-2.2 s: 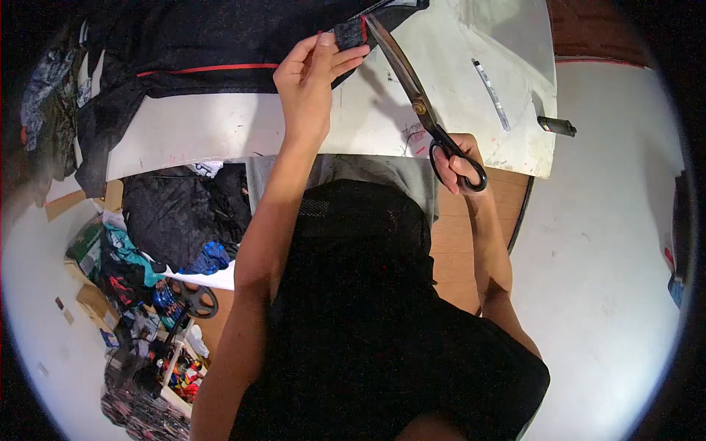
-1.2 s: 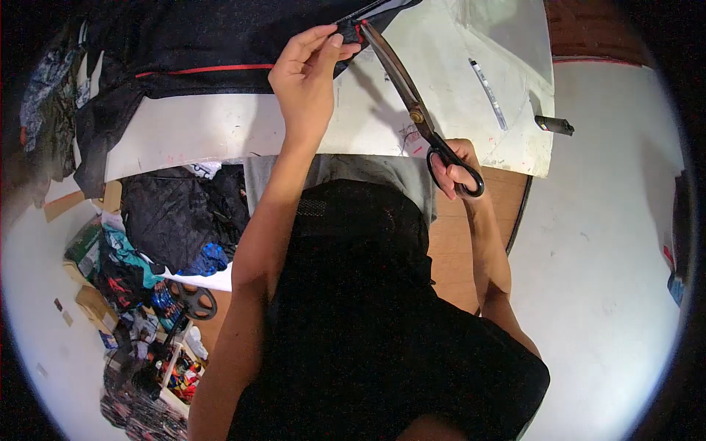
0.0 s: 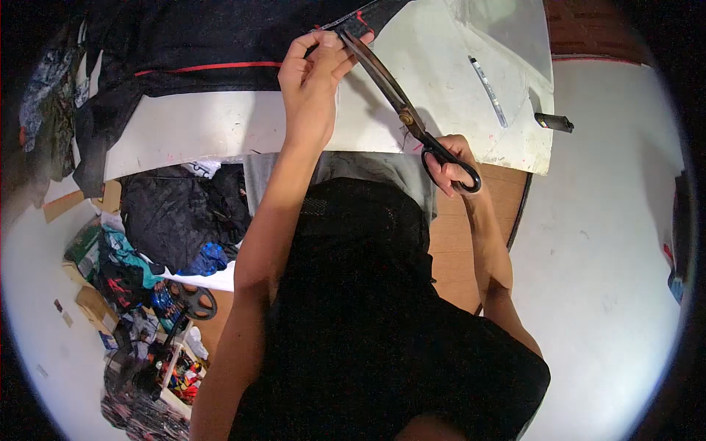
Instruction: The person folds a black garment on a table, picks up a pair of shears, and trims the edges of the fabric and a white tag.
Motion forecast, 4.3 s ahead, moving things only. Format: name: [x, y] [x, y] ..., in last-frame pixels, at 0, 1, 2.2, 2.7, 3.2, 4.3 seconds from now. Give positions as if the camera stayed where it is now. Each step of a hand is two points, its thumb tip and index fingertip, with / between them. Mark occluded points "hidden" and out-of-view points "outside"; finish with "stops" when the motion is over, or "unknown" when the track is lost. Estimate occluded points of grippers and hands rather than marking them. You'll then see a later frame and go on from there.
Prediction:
large black-handled shears: [408, 117] [441, 64] [443, 114] [446, 112] [451, 115] [459, 25]
black garment with red stripes: [215, 42] [224, 39] [218, 42] [215, 42] [218, 43] [226, 33]
left hand: [329, 36]/[338, 35] [380, 75]/[366, 50] [367, 66]/[347, 30] [376, 66]/[358, 29] [379, 71]/[363, 32] [383, 80]/[369, 40]
right hand: [445, 168]/[439, 174] [440, 112]/[438, 135] [435, 169]/[462, 170] [448, 160]/[469, 148] [454, 159]/[472, 147] [400, 82]/[417, 82]

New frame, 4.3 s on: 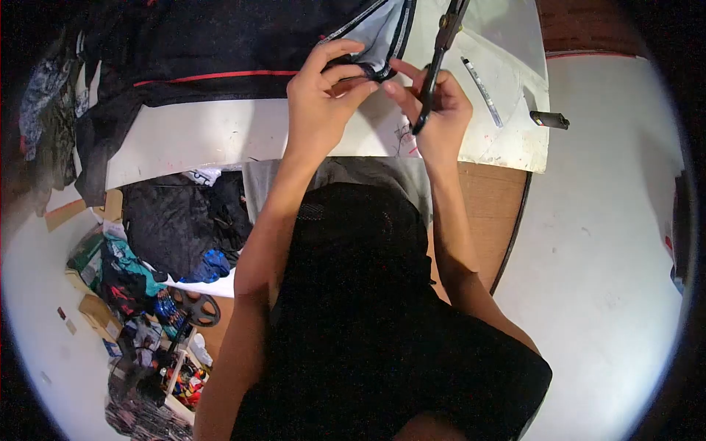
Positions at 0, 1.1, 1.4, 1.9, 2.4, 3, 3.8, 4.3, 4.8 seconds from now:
large black-handled shears: [448, 28] [449, 35] [448, 39] [449, 41] [451, 41] [451, 46] [447, 52] [441, 140] [441, 161]
black garment with red stripes: [221, 44] [229, 23] [233, 24] [234, 23] [233, 26] [235, 32] [243, 33] [244, 44] [250, 50]
left hand: [375, 85]/[360, 46] [372, 83]/[374, 76] [381, 93]/[382, 77] [374, 84]/[378, 77] [369, 98]/[361, 87] [383, 98]/[374, 90] [375, 103]/[371, 93] [375, 105]/[363, 89] [377, 106]/[363, 90]
right hand: [392, 87]/[409, 86] [400, 76]/[416, 84] [403, 81]/[418, 89] [403, 83]/[420, 89] [404, 82]/[421, 88] [405, 89]/[423, 94] [403, 98]/[420, 106] [463, 194]/[465, 193] [473, 213]/[477, 209]

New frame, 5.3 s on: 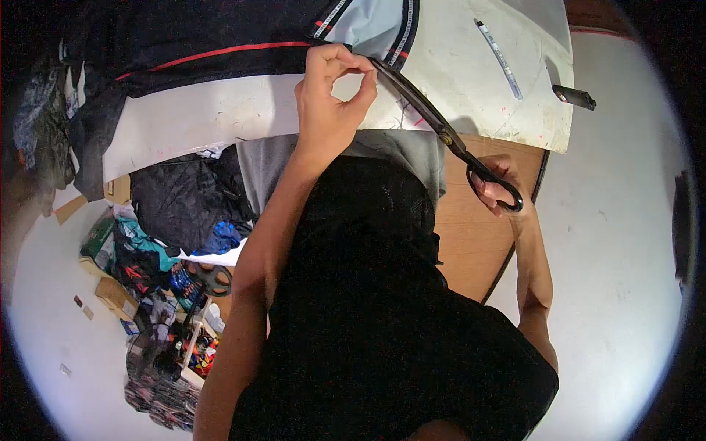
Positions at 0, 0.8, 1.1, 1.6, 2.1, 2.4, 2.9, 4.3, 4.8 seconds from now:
large black-handled shears: [446, 135] [447, 137] [446, 128] [448, 126] [450, 120] [450, 119] [476, 112] [446, 33] [428, 60]
black garment with red stripes: [221, 29] [221, 30] [215, 35] [212, 38] [214, 38] [214, 37] [209, 7] outside outside
left hand: [373, 76]/[351, 57] [363, 69]/[334, 55] [360, 68]/[330, 56] [359, 68]/[328, 56] [360, 68]/[329, 58] [360, 68]/[329, 58] [373, 114]/[367, 102] [328, 35]/[326, 31] [304, 53]/[306, 49]
right hand: [483, 188]/[482, 189] [466, 199]/[489, 193] [461, 190]/[487, 183] [462, 185]/[487, 178] [464, 178]/[494, 174] [467, 172]/[491, 173] [481, 162]/[504, 171] [438, 88]/[462, 108] [433, 127]/[463, 138]

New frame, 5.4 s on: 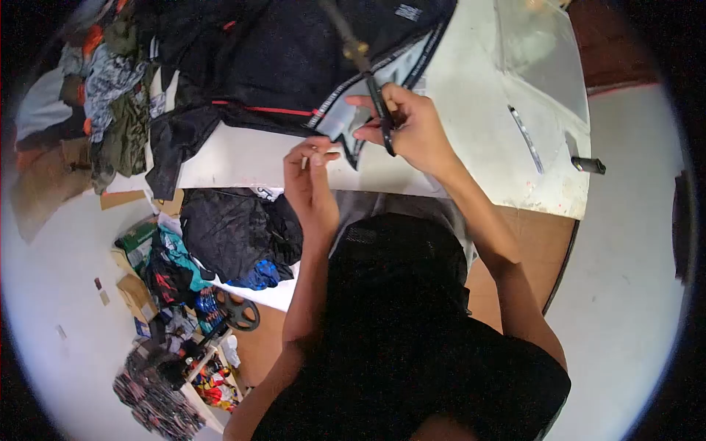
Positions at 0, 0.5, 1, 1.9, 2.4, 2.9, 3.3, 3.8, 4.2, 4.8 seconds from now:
large black-handled shears: [356, 52] [288, 69] [309, 58] [437, 209] [437, 209] [440, 203] [415, 98] [396, 90] [413, 88] [432, 96]
black garment with red stripes: [285, 53] [254, 84] [247, 92] [285, 118] [290, 119] [290, 120] [286, 111] [287, 107] stops
left hand: [317, 154]/[317, 149] [314, 167]/[316, 159] [313, 159]/[321, 154] [312, 159]/[320, 152] [322, 165]/[331, 154] [321, 167]/[331, 154] [328, 173]/[327, 155] [332, 164]/[319, 148] [327, 166]/[320, 151] [336, 163]/[321, 145]
right hand: [364, 132]/[383, 120] [329, 132]/[349, 119] [334, 116]/[359, 113] [474, 263]/[473, 245] [468, 253]/[469, 242] [459, 252]/[474, 244] [397, 159]/[414, 165] [369, 153]/[392, 152] [377, 151]/[399, 149] [381, 162]/[407, 158]

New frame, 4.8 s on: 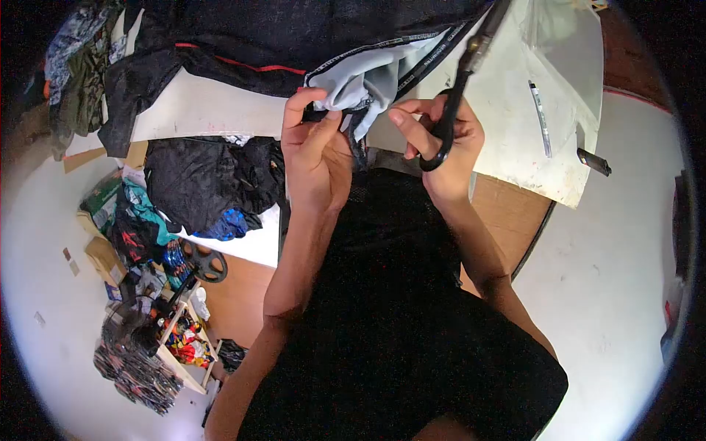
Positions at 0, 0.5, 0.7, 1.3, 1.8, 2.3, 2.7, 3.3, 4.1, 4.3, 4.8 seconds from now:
large black-handled shears: [474, 51] [486, 40] [493, 40] [519, 46] [529, 69] [501, 61] [497, 62] [545, 39] [554, 56] [524, 71] [476, 120]
black garment with red stripes: [276, 31] [272, 33] [270, 34] outside outside outside outside outside outside outside outside
left hand: [335, 112]/[317, 86] [340, 117]/[324, 92] [336, 114]/[319, 90] [282, 113]/[271, 91] [197, 62]/[158, 57] outside [404, 4]/[416, 10] [419, 27]/[422, 24] [407, 26]/[408, 20] [388, 19]/[387, 10] outside
right hand: [394, 116]/[427, 116] [391, 111]/[430, 116] [401, 110]/[441, 114] [461, 80]/[475, 101] [482, 96]/[490, 113] [463, 101]/[476, 114] [457, 105]/[470, 117] [454, 64]/[479, 75] [467, 91]/[496, 105] [458, 123]/[481, 134] [446, 161]/[480, 170]

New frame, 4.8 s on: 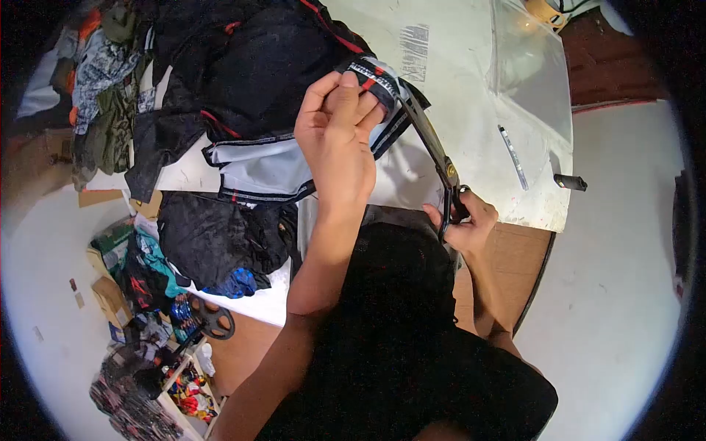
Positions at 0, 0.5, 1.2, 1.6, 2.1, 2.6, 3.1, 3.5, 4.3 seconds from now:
large black-handled shears: [448, 170] [448, 161] [477, 126] [464, 35] [508, 81] [435, 158] [438, 184] [439, 184] [456, 152]
black garment with red stripes: [263, 68] [250, 77] [254, 79] [261, 75] [250, 80] [231, 86] [229, 95] [229, 103] [227, 103]
left hand: [348, 80]/[344, 75] [344, 83]/[342, 77] [349, 95]/[342, 84] [362, 101]/[363, 91] [347, 100]/[347, 92] [311, 86]/[314, 73] [314, 84]/[318, 69] [317, 86]/[326, 73] [315, 100]/[324, 86]
right hand: [426, 207]/[456, 210] [426, 194]/[456, 202] [429, 178]/[449, 183] [386, 106]/[411, 101] [410, 127]/[440, 136] [436, 232]/[438, 214] [454, 249]/[452, 227] [459, 251]/[453, 228] [452, 228]/[454, 214]

